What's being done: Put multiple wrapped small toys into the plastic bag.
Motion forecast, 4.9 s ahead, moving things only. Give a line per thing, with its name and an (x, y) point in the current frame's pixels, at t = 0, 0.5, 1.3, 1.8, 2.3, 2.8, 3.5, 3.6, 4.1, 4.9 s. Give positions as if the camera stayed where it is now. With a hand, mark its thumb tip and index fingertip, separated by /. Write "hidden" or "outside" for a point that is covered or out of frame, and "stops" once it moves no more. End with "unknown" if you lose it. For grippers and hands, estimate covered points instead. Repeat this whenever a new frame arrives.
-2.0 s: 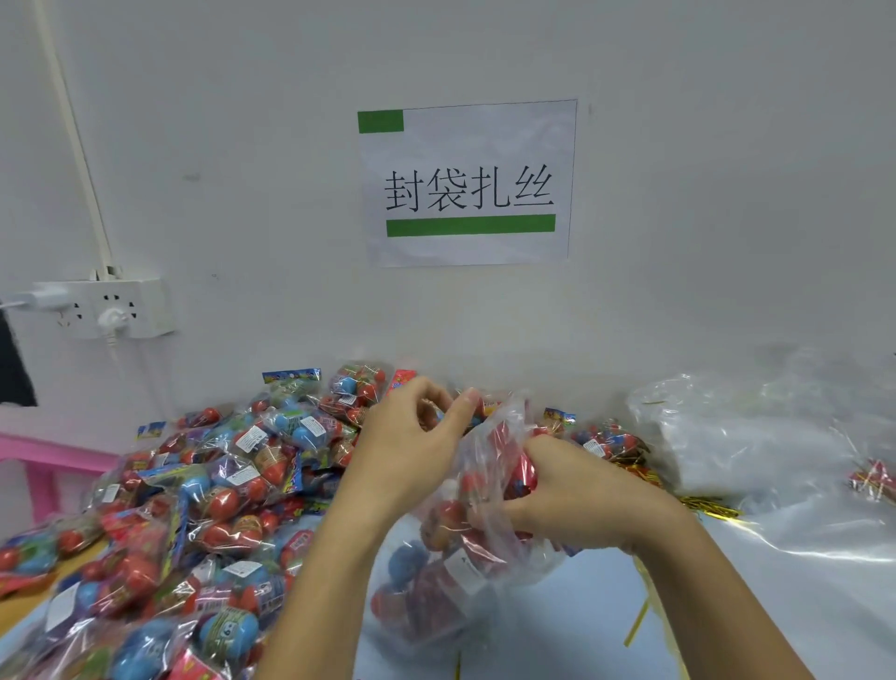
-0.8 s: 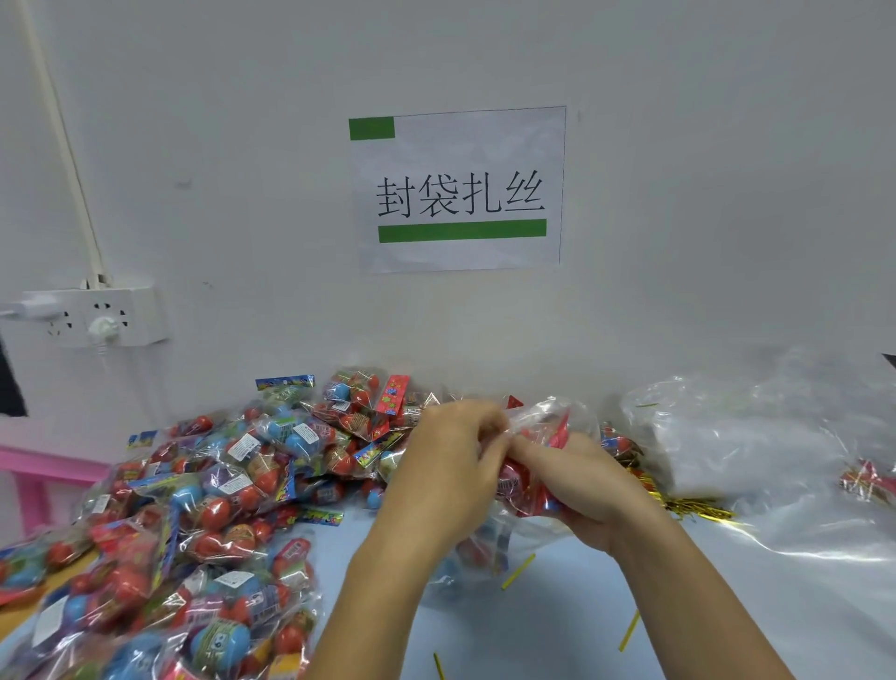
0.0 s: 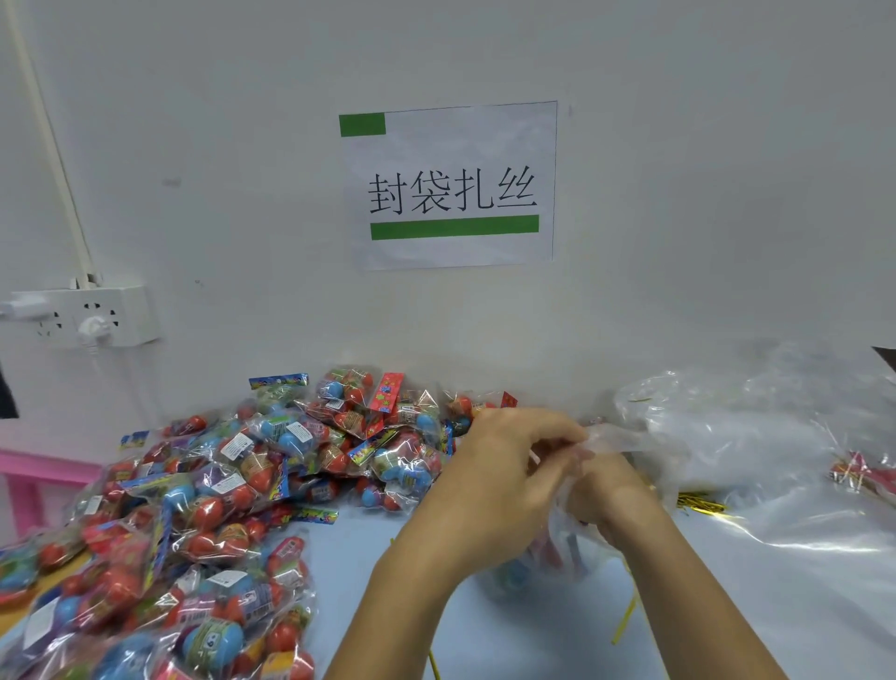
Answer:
clear plastic bag of toys: (560, 526) (540, 519) (499, 490) (484, 491) (496, 512) (508, 504) (500, 489) (499, 491) (495, 484) (488, 494)
left hand: (572, 445)/(590, 454) (537, 424)/(554, 432) (439, 395)/(456, 402) (389, 407)/(411, 422) (405, 414)/(420, 439) (448, 403)/(458, 456) (509, 566)/(489, 505) (495, 546)/(491, 502) (493, 546)/(480, 482) (480, 515)/(457, 476)
right hand: (551, 458)/(539, 448) (526, 462)/(531, 474) (530, 385)/(512, 393) (563, 426)/(561, 464) (556, 401)/(556, 397) (552, 396)/(565, 375) (530, 564)/(527, 499) (521, 543)/(531, 495) (529, 554)/(523, 515) (533, 529)/(532, 530)

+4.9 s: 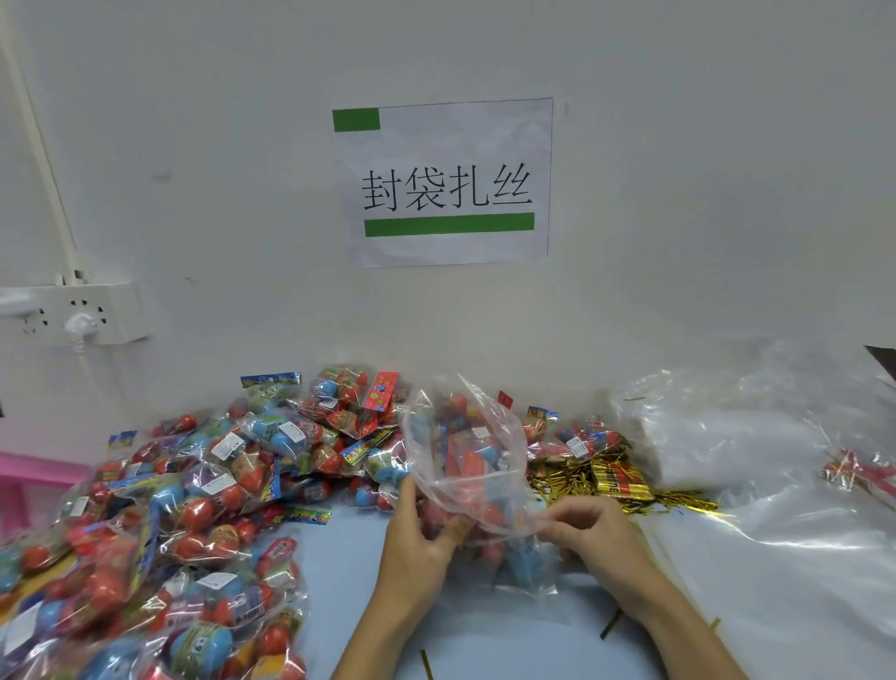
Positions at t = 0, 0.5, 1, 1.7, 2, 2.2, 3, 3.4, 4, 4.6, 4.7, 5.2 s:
clear plastic bag of toys: (483, 494) (495, 502) (496, 499) (481, 505) (481, 506) (482, 510) (486, 515) (494, 518) (491, 518) (489, 507) stops
left hand: (475, 515)/(451, 476) (520, 588)/(473, 483) (399, 443)/(440, 445) (410, 433)/(406, 409) (402, 445)/(453, 440) (401, 450)/(457, 460) (401, 469)/(437, 481) (410, 475)/(470, 473) (410, 485)/(457, 468) (444, 456)/(445, 443) (429, 450)/(451, 426) (436, 476)/(471, 479)
right hand: (528, 529)/(527, 530) (542, 509)/(511, 497) (603, 390)/(570, 370) (498, 470)/(512, 494) (482, 468)/(442, 502) (501, 475)/(511, 505) (501, 483)/(499, 517) (525, 469)/(514, 497) (517, 490)/(500, 506) (518, 450)/(494, 468) (531, 451)/(510, 471) (556, 477)/(529, 481)

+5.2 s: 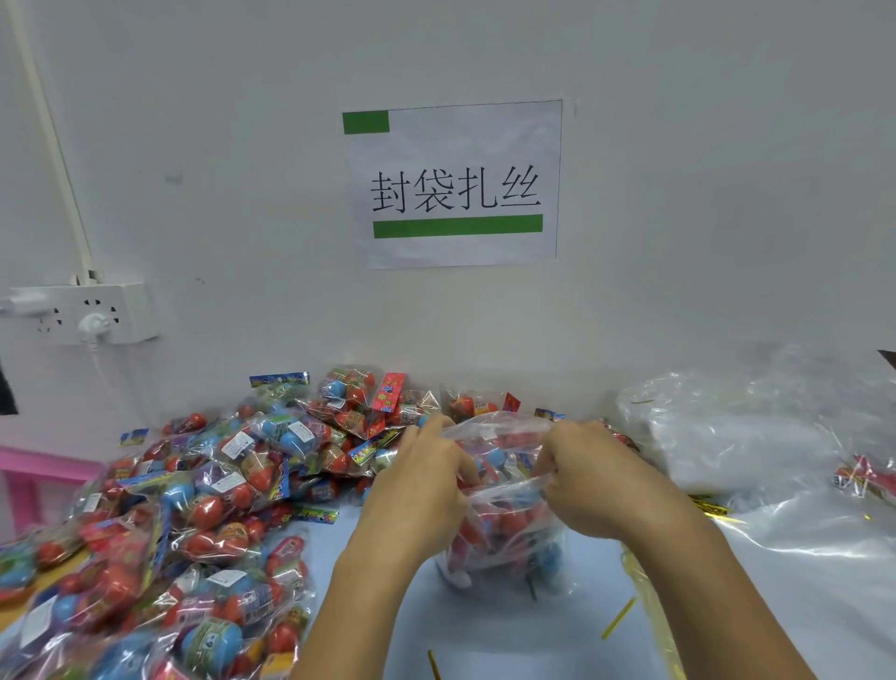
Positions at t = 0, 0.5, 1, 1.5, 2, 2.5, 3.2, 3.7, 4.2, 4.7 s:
left hand: (444, 477)/(478, 481) (446, 492)/(504, 453) (438, 443)/(474, 417) (431, 417)/(463, 399) (420, 432)/(434, 444) (386, 406)/(394, 446) (390, 399)/(398, 435) (385, 381)/(393, 414) (394, 376)/(386, 388) (508, 552)/(493, 452)
right hand: (565, 479)/(537, 483) (553, 488)/(501, 467) (556, 480)/(547, 505) (544, 403)/(542, 385) (576, 418)/(568, 437) (595, 400)/(573, 401) (566, 425)/(549, 442) (575, 408)/(576, 405) (618, 395)/(598, 362) (506, 540)/(492, 452)

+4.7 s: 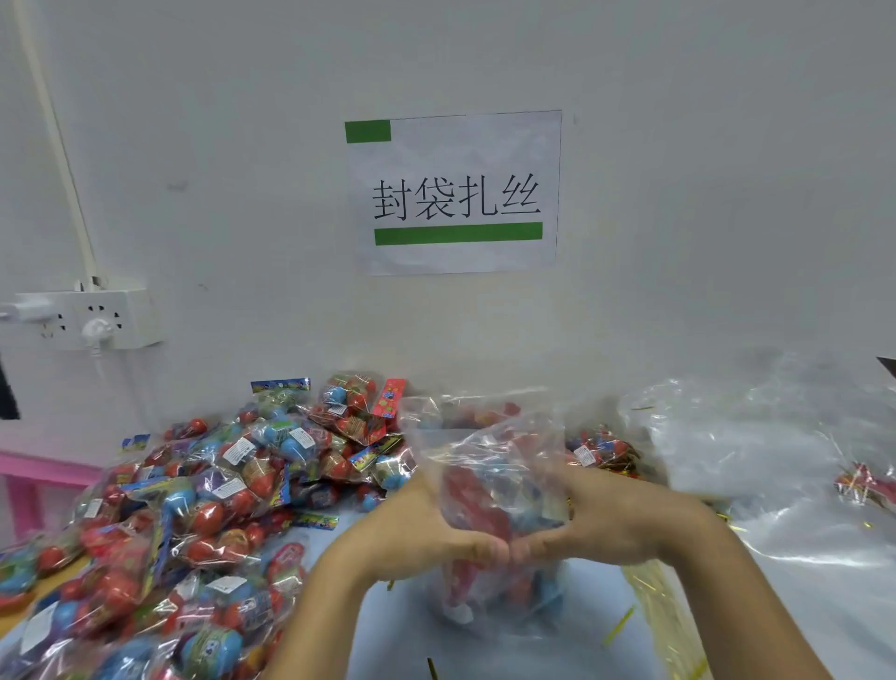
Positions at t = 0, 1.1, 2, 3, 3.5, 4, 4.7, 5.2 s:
clear plastic bag of toys: (497, 516) (510, 537) (532, 552) (519, 564) (523, 555) (539, 554) (545, 573) (550, 570)
left hand: (508, 559)/(493, 459) (494, 473)/(531, 447) (576, 484)/(566, 485) (515, 490)/(522, 495) (517, 448)/(513, 506) (528, 462)/(555, 487) (551, 521)/(566, 516) (542, 498)/(563, 505)
right hand: (505, 548)/(492, 459) (498, 431)/(496, 433) (513, 386)/(501, 390) (496, 414)/(483, 429) (560, 384)/(528, 370) (477, 503)/(466, 446) (521, 368)/(514, 434) (527, 369)/(514, 408)

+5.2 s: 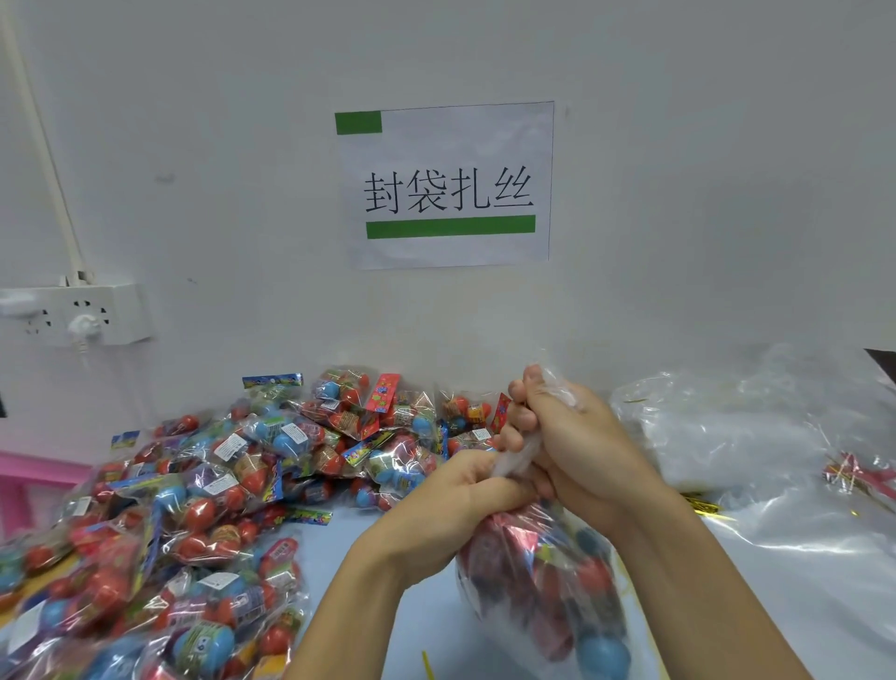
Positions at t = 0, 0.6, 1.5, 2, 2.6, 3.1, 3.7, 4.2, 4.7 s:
clear plastic bag of toys: (543, 561) (544, 557) (518, 516) (548, 516) (538, 515) (523, 510) (509, 509) (522, 538) (453, 468)
left hand: (535, 489)/(556, 496) (528, 469)/(544, 490) (491, 434)/(517, 456) (529, 437)/(549, 459) (509, 426)/(534, 455) (496, 423)/(514, 468) (500, 434)/(512, 469) (503, 428)/(521, 472) (399, 400)/(430, 424)
right hand: (519, 362)/(506, 400) (531, 361)/(517, 397) (481, 421)/(485, 445) (509, 404)/(515, 430) (504, 398)/(513, 422) (498, 394)/(495, 424) (489, 423)/(499, 446) (493, 417)/(498, 448) (429, 511)/(434, 424)

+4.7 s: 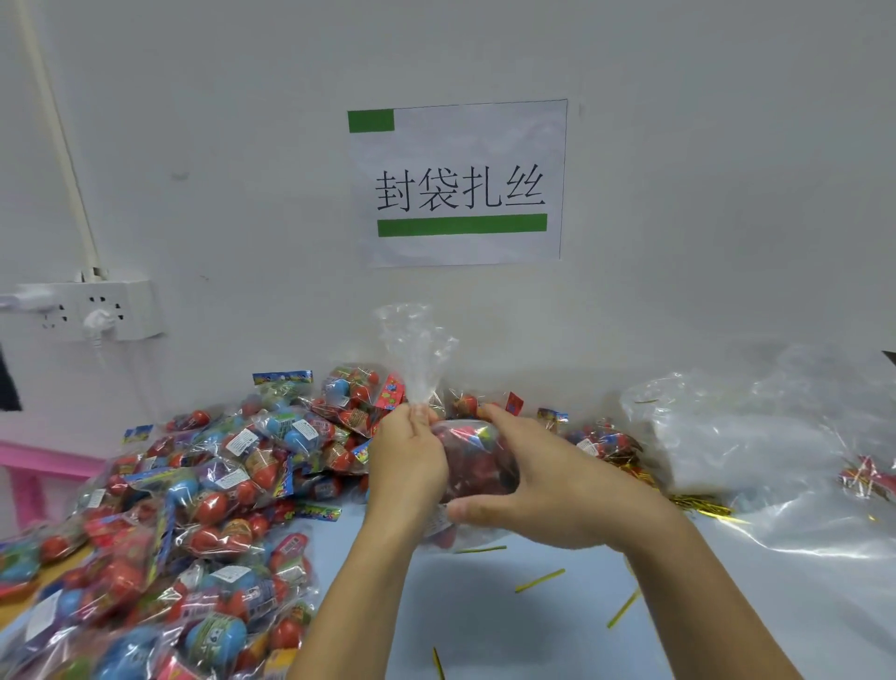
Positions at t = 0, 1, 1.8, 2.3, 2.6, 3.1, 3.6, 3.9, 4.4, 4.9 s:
clear plastic bag of toys: (465, 465) (486, 455) (466, 458) (519, 494) (509, 486) (475, 451) (464, 442) (485, 435) (492, 423) (468, 436)
left hand: (411, 397)/(441, 422) (434, 398)/(461, 403) (398, 376)/(431, 379) (470, 396)/(493, 416) (468, 387)/(496, 422) (431, 373)/(459, 382) (412, 362)/(445, 376) (445, 353)/(476, 362) (424, 359)/(457, 356) (396, 372)/(424, 368)
right hand: (441, 507)/(446, 421) (483, 409)/(505, 368) (530, 382)/(528, 396) unknown

